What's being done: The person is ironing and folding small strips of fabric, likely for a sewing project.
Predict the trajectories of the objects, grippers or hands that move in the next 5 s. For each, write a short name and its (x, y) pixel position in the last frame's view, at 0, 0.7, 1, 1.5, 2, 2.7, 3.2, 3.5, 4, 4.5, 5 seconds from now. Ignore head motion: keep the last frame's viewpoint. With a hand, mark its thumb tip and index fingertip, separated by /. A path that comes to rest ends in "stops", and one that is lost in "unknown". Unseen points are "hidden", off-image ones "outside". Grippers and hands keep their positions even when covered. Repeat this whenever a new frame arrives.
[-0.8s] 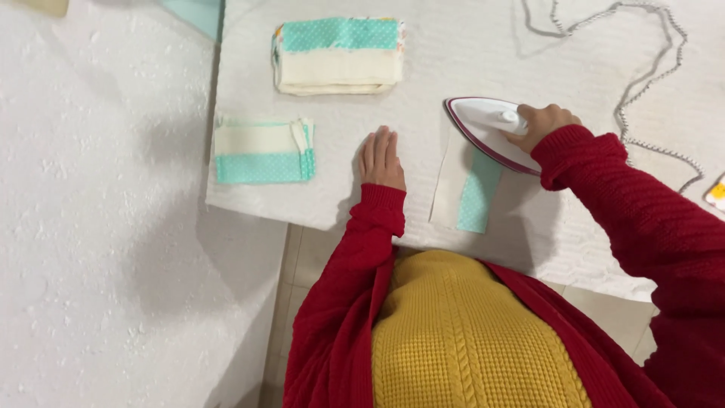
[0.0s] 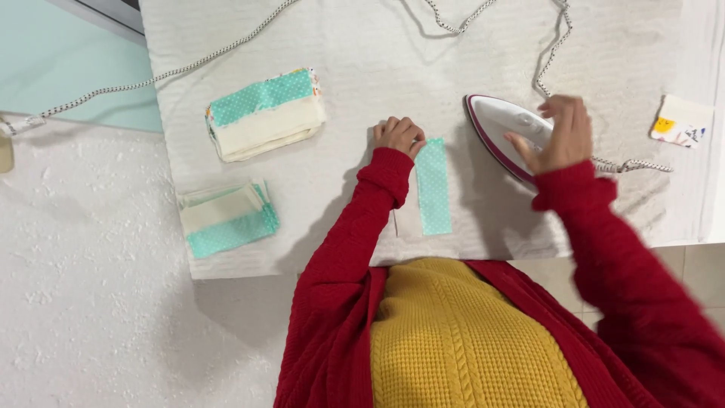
white and magenta iron: (527, 142) (527, 142) (527, 142) (527, 142) (527, 142) (527, 142) (528, 134) (464, 217) (462, 216) (480, 221) (522, 151)
teal and cream fabric piece: (424, 187) (407, 177) (413, 189) (418, 192) (419, 193) (414, 189) (382, 186) stops
left hand: (422, 142)/(419, 144) (362, 183)/(344, 163) (407, 239)/(390, 215) (403, 172)/(395, 163) (399, 157)/(400, 144) (389, 246)/(400, 237) (382, 240)/(392, 226) (383, 237)/(388, 227) (384, 240)/(394, 223) (377, 237)/(390, 224) (369, 160)/(361, 143)
right hand: (508, 134)/(548, 107) (449, 175)/(443, 145) (408, 155)/(400, 123) (434, 153)/(434, 137) (448, 149)/(442, 135) (444, 239)/(433, 232) (520, 126)/(546, 108) (463, 232)/(472, 206) (453, 235)/(474, 217) (467, 241)/(492, 225) (504, 149)/(534, 136)

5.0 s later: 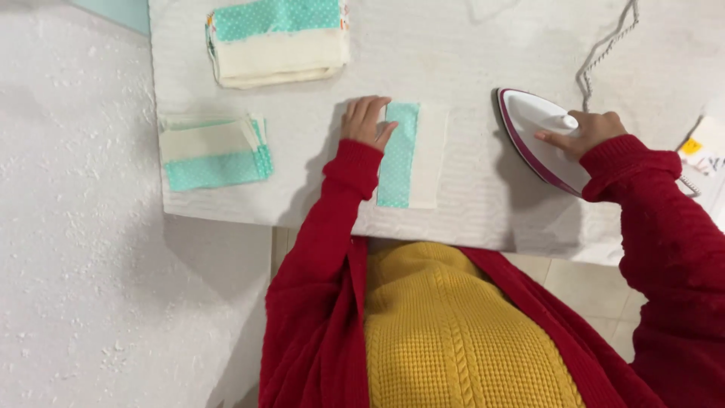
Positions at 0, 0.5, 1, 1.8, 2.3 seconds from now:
teal and cream fabric piece: (411, 155) (412, 133) (413, 126) (421, 124) (428, 126)
left hand: (392, 124)/(388, 104) (400, 112)/(400, 105) (400, 109)/(402, 105) (384, 115)/(399, 105) (412, 136)/(427, 113)
right hand: (535, 138)/(566, 129) (439, 120)/(437, 93) (430, 114)/(432, 107) (441, 116)/(434, 109) (441, 115)/(436, 110)

